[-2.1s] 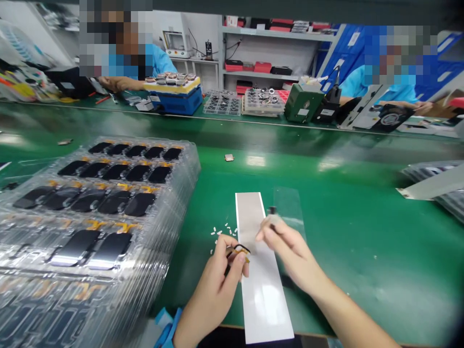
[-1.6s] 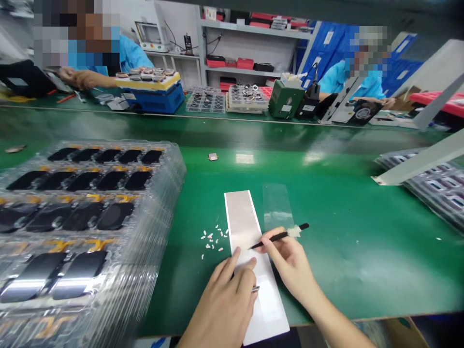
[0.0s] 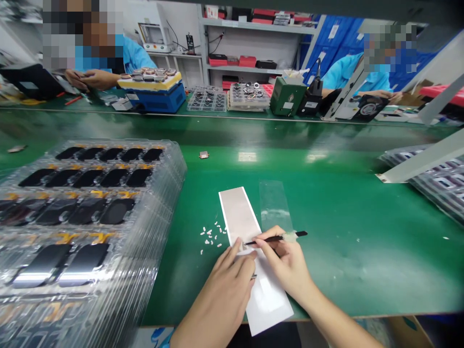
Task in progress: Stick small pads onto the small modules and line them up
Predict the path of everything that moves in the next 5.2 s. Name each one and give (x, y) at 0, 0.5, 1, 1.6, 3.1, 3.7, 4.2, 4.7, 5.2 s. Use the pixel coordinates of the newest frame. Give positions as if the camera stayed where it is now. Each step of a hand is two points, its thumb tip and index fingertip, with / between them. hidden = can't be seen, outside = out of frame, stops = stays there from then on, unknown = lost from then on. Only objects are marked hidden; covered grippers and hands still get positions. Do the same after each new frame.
black tweezers with taped handle: (277, 238) (275, 233) (275, 234) (292, 253) (320, 258) (329, 256) (327, 267) (329, 265) (359, 280)
small black screen module with orange flex cable: (253, 276) (255, 277) (253, 270) (239, 256) (226, 253) (269, 276) (275, 282) (272, 283) (269, 269)
left hand: (249, 277)/(262, 269) (250, 276)/(262, 267) (249, 271)/(261, 267) (235, 243)/(239, 250) (227, 240)/(229, 251) (275, 279)/(282, 281) (280, 284)/(285, 289) (274, 285)/(284, 286) (276, 270)/(286, 265)
right hand: (257, 240)/(255, 243) (256, 235)/(258, 240) (259, 235)/(259, 240) (271, 251)/(273, 251) (298, 247)/(300, 250) (303, 256)/(304, 257) (302, 269)/(304, 272) (307, 265)/(310, 265) (323, 270)/(331, 273)

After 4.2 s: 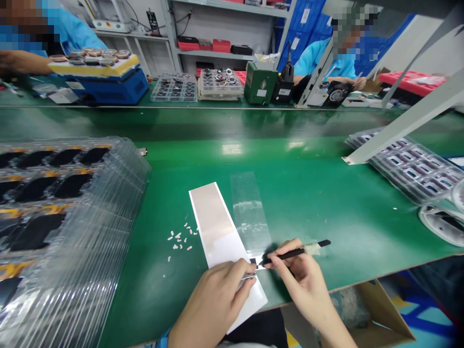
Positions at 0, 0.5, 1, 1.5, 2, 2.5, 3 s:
black tweezers with taped handle: (294, 252) (296, 250) (317, 265) (292, 270) (282, 264) (280, 266) (282, 271)
small black screen module with orange flex cable: (247, 276) (245, 277) (239, 265) (223, 256) (220, 250) stops
left hand: (252, 277)/(257, 280) (247, 278)/(256, 277) (246, 265)/(256, 257) (230, 256)/(239, 228) (224, 253)/(228, 218) (219, 252)/(226, 218) (222, 255)/(227, 220)
right hand: (272, 258)/(275, 261) (276, 254)/(280, 253) (286, 259)/(292, 261) (256, 262)/(264, 267) (247, 255)/(251, 260) (246, 256)/(249, 261) (245, 257)/(247, 265)

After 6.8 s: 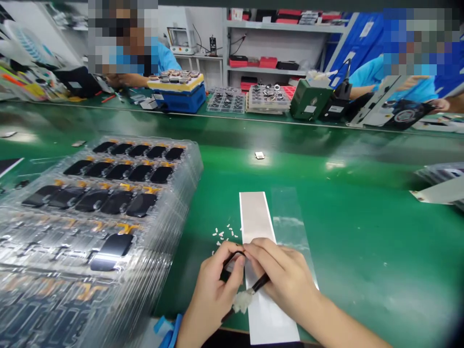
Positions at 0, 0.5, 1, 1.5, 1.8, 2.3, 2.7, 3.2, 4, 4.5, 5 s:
black tweezers with taped handle: (255, 287) (238, 224) (267, 236) (269, 242) (271, 250) (268, 251) (318, 240) (288, 240) (326, 278) (325, 277) (335, 273)
small black screen module with orange flex cable: (232, 263) (245, 280) (230, 261) (234, 261) (234, 260) (234, 263) (255, 282) (258, 285) (258, 263) (259, 262) (253, 262)
left hand: (242, 255)/(245, 259) (253, 280)/(252, 283) (236, 252)/(235, 257) (235, 254)/(237, 258) (234, 252)/(236, 258) (239, 256)/(237, 256) (253, 284)/(262, 277) (253, 284)/(267, 271) (253, 252)/(256, 258) (255, 251)/(259, 259) (259, 253)/(251, 262)
right hand: (254, 258)/(242, 252) (237, 228)/(238, 233) (240, 254)/(244, 262) (238, 252)/(245, 262) (241, 253)/(245, 264) (242, 254)/(253, 268) (293, 234)/(286, 251) (265, 242)/(265, 246) (292, 267)/(298, 269) (291, 266)/(298, 268) (310, 261)/(314, 262)

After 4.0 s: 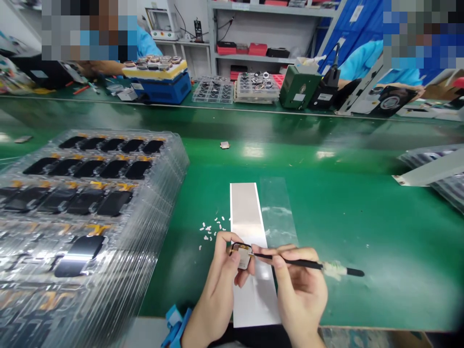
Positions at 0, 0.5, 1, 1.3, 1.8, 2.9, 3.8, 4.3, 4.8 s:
black tweezers with taped handle: (308, 264) (308, 263) (318, 258) (346, 271) (332, 272) (359, 285) (347, 287) (344, 296) (338, 295)
small black screen module with orange flex cable: (241, 255) (243, 254) (238, 255) (268, 274) (272, 272) (261, 267) (258, 262) (257, 259) (257, 256)
left hand: (237, 244)/(242, 249) (240, 243)/(245, 250) (245, 245)/(238, 253) (267, 270)/(273, 275) (276, 273)/(278, 280) (268, 268)/(277, 252) (263, 266)/(271, 232) (261, 266)/(267, 229) (257, 261)/(263, 225)
right hand: (277, 256)/(281, 258) (276, 255)/(282, 256) (294, 249)/(298, 249) (311, 264)/(313, 265) (302, 268)/(297, 272) (334, 280)/(336, 278) (308, 269)/(313, 271) (299, 273)/(304, 278) (294, 271)/(300, 276)

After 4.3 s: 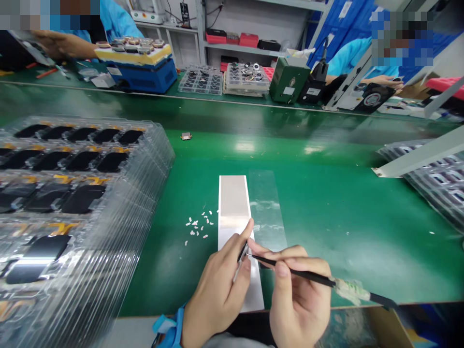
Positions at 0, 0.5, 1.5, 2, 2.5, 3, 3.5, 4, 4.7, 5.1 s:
black tweezers with taped handle: (323, 280) (318, 280) (316, 281) (314, 284) (314, 285) (313, 284) (318, 282) (314, 287) (282, 237) (263, 134)
small black screen module with orange flex cable: (243, 251) (242, 247) (242, 247) (242, 248) (242, 248) (243, 248) (243, 252) (244, 252) (236, 243) (238, 135)
left hand: (247, 257)/(253, 221) (243, 252)/(250, 217) (244, 251)/(251, 216) (245, 253)/(252, 218) (244, 253)/(251, 218) (245, 254)/(252, 219) (245, 255)/(257, 221) (244, 253)/(256, 219) (235, 239)/(235, 208) (163, 311)/(170, 252)
right hand: (282, 261)/(287, 266) (278, 260)/(283, 264) (276, 261)/(280, 265) (277, 262)/(282, 265) (278, 263)/(282, 268) (275, 263)/(278, 268) (281, 263)/(285, 267) (276, 266)/(279, 271) (261, 248)/(253, 245) (250, 133)/(251, 132)

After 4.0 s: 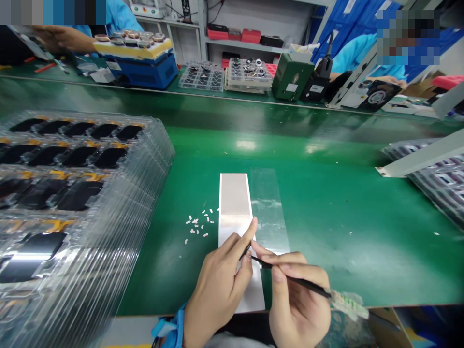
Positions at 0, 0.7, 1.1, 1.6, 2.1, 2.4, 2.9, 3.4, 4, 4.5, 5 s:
black tweezers with taped handle: (319, 289) (285, 237) (266, 131) (259, 153) (245, 200) (230, 194) (234, 204) (209, 263) (218, 242) (221, 215) (235, 215)
small black screen module with orange flex cable: (245, 252) (237, 243) (240, 131) (236, 133) stops
small black screen module with orange flex cable: (32, 256) (32, 256) (32, 256) (27, 252) (36, 236) (154, 325) (179, 242) (193, 238) (196, 245) (210, 259) (204, 240)
left hand: (245, 252)/(258, 218) (237, 239)/(237, 207) (161, 313)/(169, 251) (56, 237)/(41, 246) (36, 236)/(15, 261) (129, 315)/(161, 301) (178, 230)/(185, 232) (203, 232)/(208, 232) (207, 242)/(211, 245) (213, 252)/(216, 258) (205, 232)/(206, 237)
right hand: (279, 266)/(282, 272) (263, 248)/(254, 245) (252, 130)/(253, 130) (257, 151)/(259, 156) (236, 205)/(229, 205) (207, 212)/(215, 205) (214, 214)/(229, 221) (210, 231)/(201, 226) (213, 224)/(206, 230) (218, 219)/(209, 220) (206, 230)/(214, 239)

